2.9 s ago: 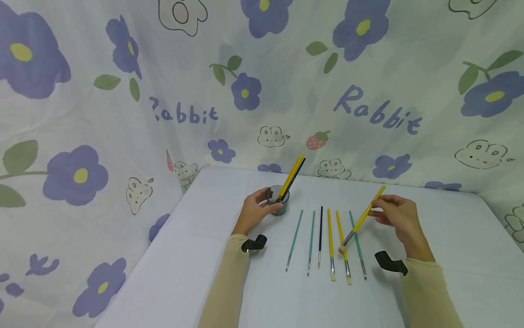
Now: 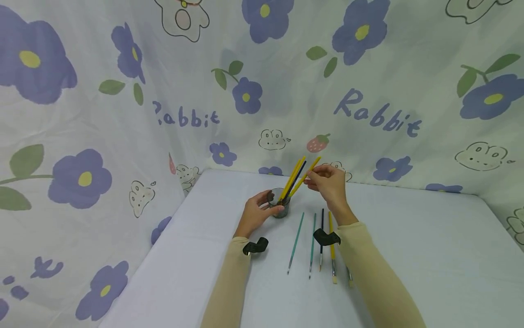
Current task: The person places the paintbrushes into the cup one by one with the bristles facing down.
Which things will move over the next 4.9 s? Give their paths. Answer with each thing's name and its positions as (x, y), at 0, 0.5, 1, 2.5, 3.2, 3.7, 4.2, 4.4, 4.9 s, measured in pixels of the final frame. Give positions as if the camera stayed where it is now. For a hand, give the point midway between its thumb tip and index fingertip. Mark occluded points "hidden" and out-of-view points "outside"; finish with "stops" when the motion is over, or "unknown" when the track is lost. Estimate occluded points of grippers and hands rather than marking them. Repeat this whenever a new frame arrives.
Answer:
thin teal paintbrush: (359, 247) (359, 247) (359, 247) (359, 247) (359, 247) (361, 249) (359, 241) (358, 238) (355, 230)
right hand: (302, 171) (309, 172) (329, 185) (350, 223) (350, 233) (350, 234) (351, 224) (352, 221) (351, 214)

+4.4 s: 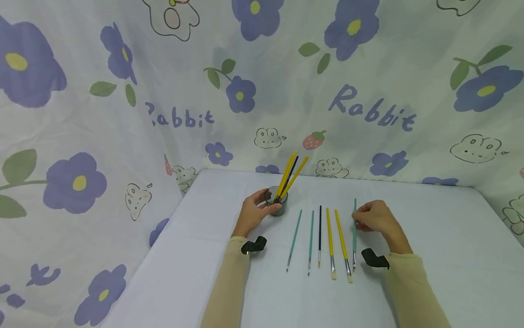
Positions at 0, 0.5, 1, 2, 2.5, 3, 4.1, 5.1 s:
thin teal paintbrush: (355, 234) (352, 226) (344, 212) (326, 188) (317, 179) (309, 174) (298, 182) (292, 183)
right hand: (349, 218) (348, 210) (344, 199) (329, 178) (319, 169) (311, 166) (298, 172) (297, 177)

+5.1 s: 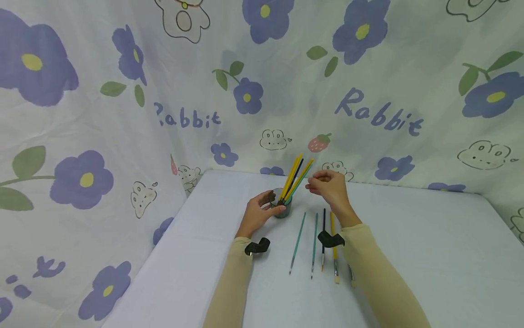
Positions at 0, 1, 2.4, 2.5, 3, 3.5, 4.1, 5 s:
yellow flat paintbrush: (347, 249) (347, 249) (347, 249) (347, 249) (350, 251) (349, 243) (340, 226) (327, 192)
right hand: (303, 179) (333, 203) (337, 231) (337, 231) (338, 231) (340, 223) (340, 206) (333, 180)

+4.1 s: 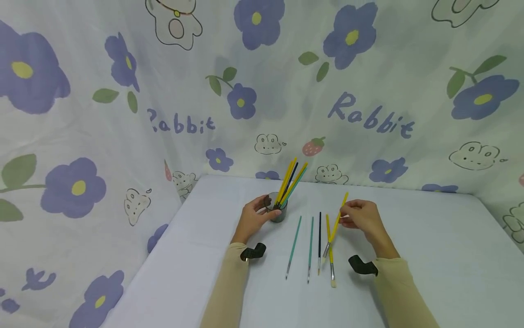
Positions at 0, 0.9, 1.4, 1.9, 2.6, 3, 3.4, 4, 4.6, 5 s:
yellow flat paintbrush: (335, 229) (322, 195) (316, 187) (309, 181) (298, 185) (295, 187) stops
right hand: (335, 209) (327, 183) (321, 175) (312, 171) (298, 176) (294, 179) (293, 182) (297, 182) (317, 192) (323, 204)

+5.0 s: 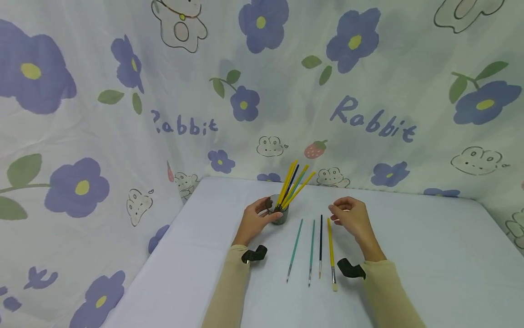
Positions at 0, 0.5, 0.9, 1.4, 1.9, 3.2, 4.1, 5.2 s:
yellow flat paintbrush: (332, 254) (332, 254) (332, 254) (336, 255) (337, 255) (329, 211) (317, 188) (300, 187)
right hand: (324, 207) (325, 223) (323, 232) (327, 237) (330, 235) (334, 196) (322, 176) (298, 177)

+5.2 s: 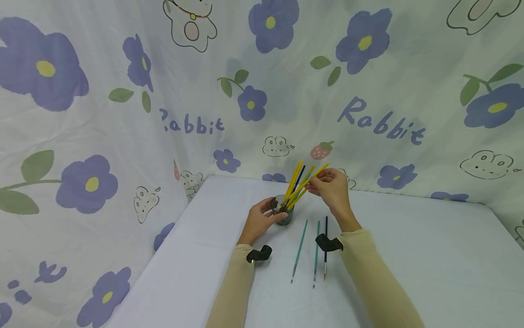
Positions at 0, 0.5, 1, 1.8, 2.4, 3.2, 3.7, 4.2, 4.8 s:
right hand: (304, 177) (300, 182) (297, 185) (316, 192) (325, 207) (320, 227) (319, 234) (322, 237) (323, 230)

